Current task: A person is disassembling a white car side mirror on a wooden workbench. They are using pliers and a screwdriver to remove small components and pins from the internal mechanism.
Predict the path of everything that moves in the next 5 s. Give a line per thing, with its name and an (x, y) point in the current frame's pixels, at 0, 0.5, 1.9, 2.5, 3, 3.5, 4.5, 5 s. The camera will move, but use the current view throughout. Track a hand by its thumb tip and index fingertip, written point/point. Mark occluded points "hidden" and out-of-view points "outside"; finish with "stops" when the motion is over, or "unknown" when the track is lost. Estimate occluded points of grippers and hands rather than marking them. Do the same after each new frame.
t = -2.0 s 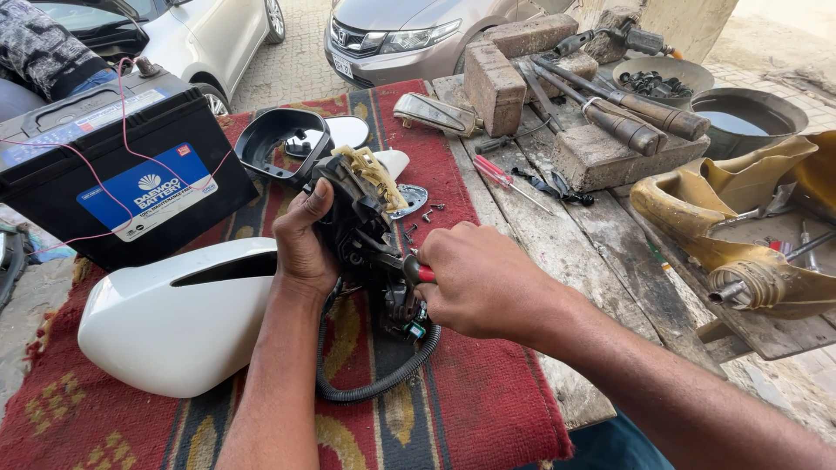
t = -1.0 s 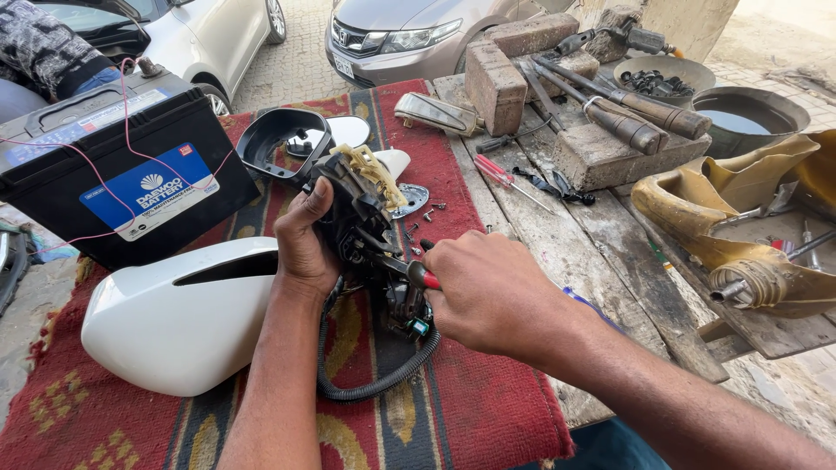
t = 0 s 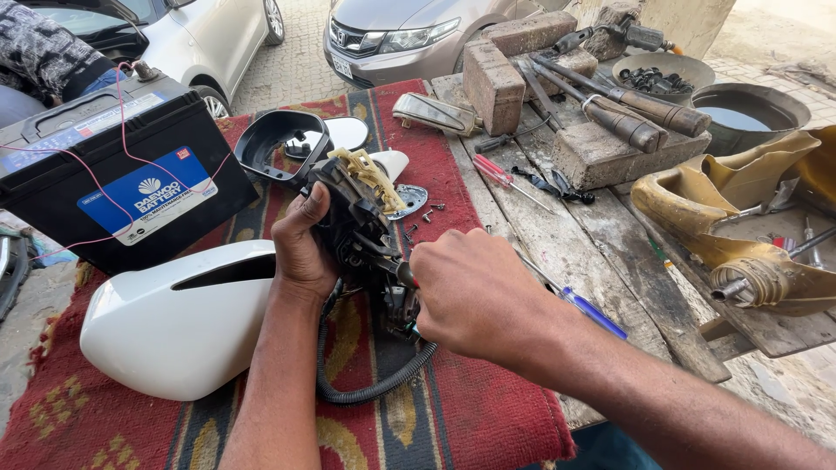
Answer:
black side mirror mechanism: (362, 235) (362, 238) (353, 239) (350, 249) (351, 246) (352, 239) stops
red and black handled pliers: (408, 274) (414, 272) (415, 279) (416, 294) (398, 288) (398, 283) stops
left hand: (324, 183)/(348, 179) (323, 185)/(347, 182) (303, 192)/(335, 179) (299, 211)/(332, 174) (304, 208)/(339, 180) (307, 200)/(339, 178) (307, 190)/(336, 176) (304, 190)/(335, 169)
right hand: (433, 293)/(446, 299) (433, 287)/(446, 288) (440, 289)/(457, 300) (446, 317)/(455, 312) (432, 325)/(429, 307) (437, 316)/(436, 309) (430, 291)/(438, 290) (435, 295)/(442, 300)

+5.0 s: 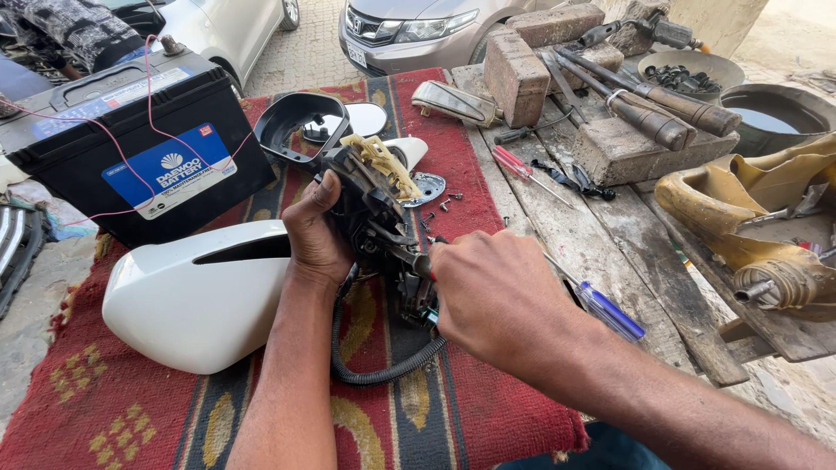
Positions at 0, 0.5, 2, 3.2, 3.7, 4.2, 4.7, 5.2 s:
left hand: (333, 174)/(362, 155) (334, 175)/(359, 154) (343, 176)/(365, 161) (355, 181)/(378, 174) (346, 180)/(360, 168) (344, 178)/(365, 166) (353, 178)/(371, 166) (353, 176)/(375, 167)
right hand: (459, 286)/(465, 292) (442, 306)/(440, 285) (453, 311)/(446, 283) (453, 313)/(458, 305) (465, 304)/(469, 289) (466, 303)/(465, 288) (464, 302)/(446, 308) (451, 290)/(443, 289)

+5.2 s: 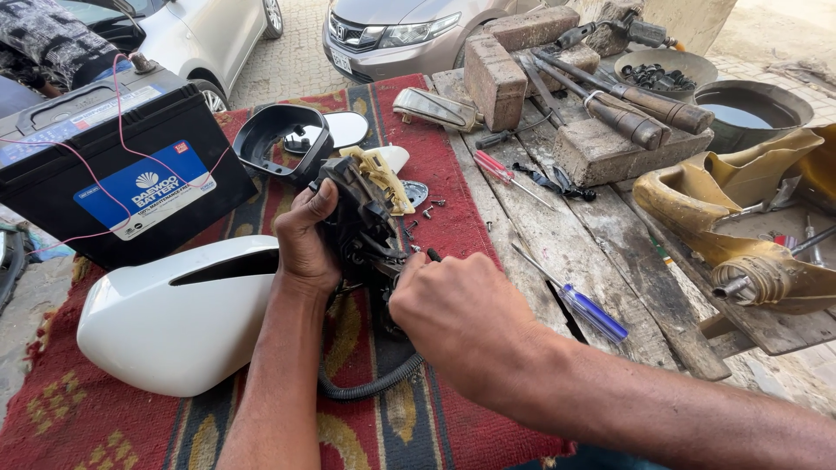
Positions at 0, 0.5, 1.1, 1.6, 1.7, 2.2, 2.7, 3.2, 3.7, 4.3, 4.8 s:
red and black handled pliers: (397, 273) (432, 274) (415, 273) (411, 272) (409, 268) (408, 268) (409, 267) (381, 264) (386, 264) (473, 235) (434, 201)
left hand: (333, 182)/(356, 172) (319, 187)/(351, 173) (321, 184)/(354, 172) (325, 183)/(357, 171) (329, 183)/(350, 172) (334, 184)/(358, 173) (333, 181)/(359, 183) (346, 183)/(365, 181) (347, 175)/(366, 179) (314, 185)/(352, 158) (302, 171)/(337, 162)
right hand: (436, 292)/(428, 292) (453, 309)/(449, 300) (444, 302)/(431, 281) (449, 292)/(445, 285) (448, 296)/(444, 281) (452, 293)/(452, 284) (446, 286)/(442, 282) (429, 297)/(429, 298) (430, 291)/(428, 297) (496, 267)/(492, 274) (437, 216)/(434, 199)

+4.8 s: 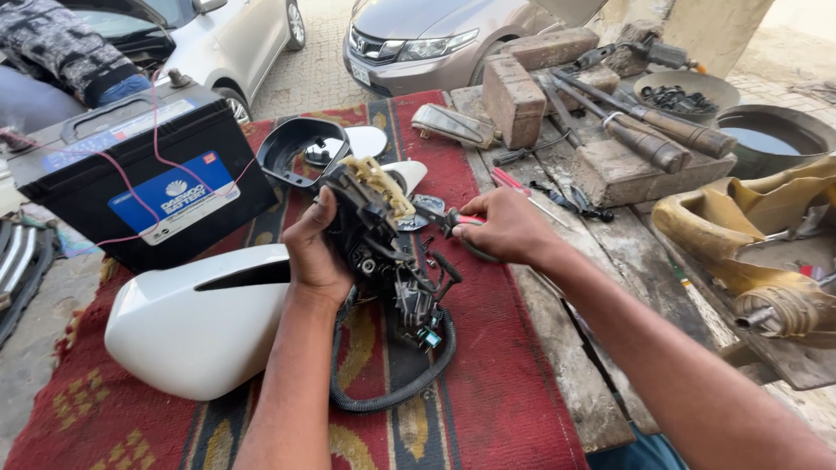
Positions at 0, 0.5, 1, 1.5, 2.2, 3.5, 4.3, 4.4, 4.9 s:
blue handled screwdriver: (578, 308) (570, 305) (508, 219) (467, 257) (421, 261) (413, 261) stops
left hand: (330, 187)/(362, 179) (331, 183)/(362, 178) (338, 187)/(371, 174) (340, 194)/(364, 170) (339, 193)/(373, 176) (345, 195)/(378, 182) (353, 198)/(381, 190) stops
right hand: (456, 232)/(453, 215) (542, 295)/(560, 288) (496, 218)/(472, 198) (473, 274)/(435, 257) (453, 267)/(451, 273) (457, 278)/(431, 272) (446, 294)/(438, 285) (443, 299)/(436, 289) (440, 287)/(439, 295)

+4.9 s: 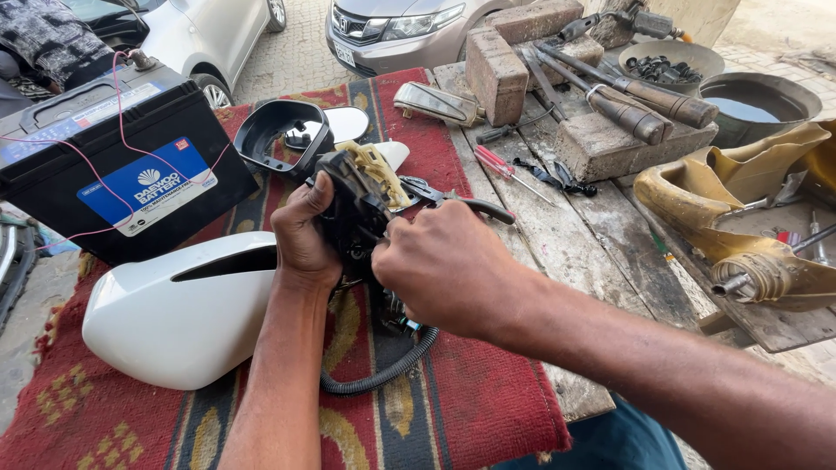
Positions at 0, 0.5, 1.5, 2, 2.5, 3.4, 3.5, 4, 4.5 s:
left hand: (324, 172)/(355, 169) (309, 168)/(348, 168) (325, 172)/(355, 181) (331, 166)/(357, 182) (344, 169)/(363, 182) (329, 172)/(354, 181) (331, 170)/(354, 177) (347, 178)/(361, 181) (332, 164)/(361, 174)
right hand: (416, 265)/(415, 274) (440, 261)/(405, 260) (420, 264)/(398, 274) (417, 264)/(404, 272) (423, 264)/(410, 270) (412, 292)/(393, 261) (406, 294)/(394, 267) (393, 295)/(383, 268) (434, 282)/(423, 272)

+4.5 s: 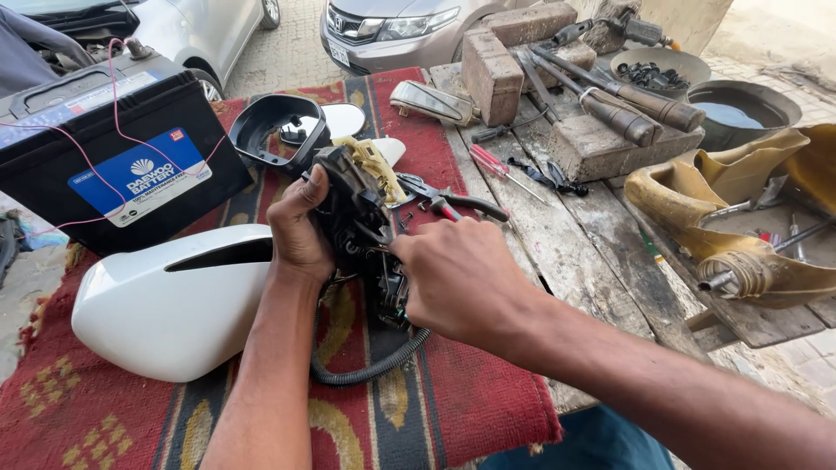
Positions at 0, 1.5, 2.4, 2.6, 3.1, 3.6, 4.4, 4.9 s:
blue handled screwdriver: (391, 247) (406, 248) (408, 243) (411, 243) stops
left hand: (327, 160)/(356, 171) (289, 156)/(326, 144) (310, 155)/(343, 147) (309, 155)/(342, 149) (311, 153)/(346, 145) stops
right hand: (428, 280)/(417, 270) (405, 257)/(399, 243) (409, 251)/(410, 244) (415, 250)/(412, 240) stops

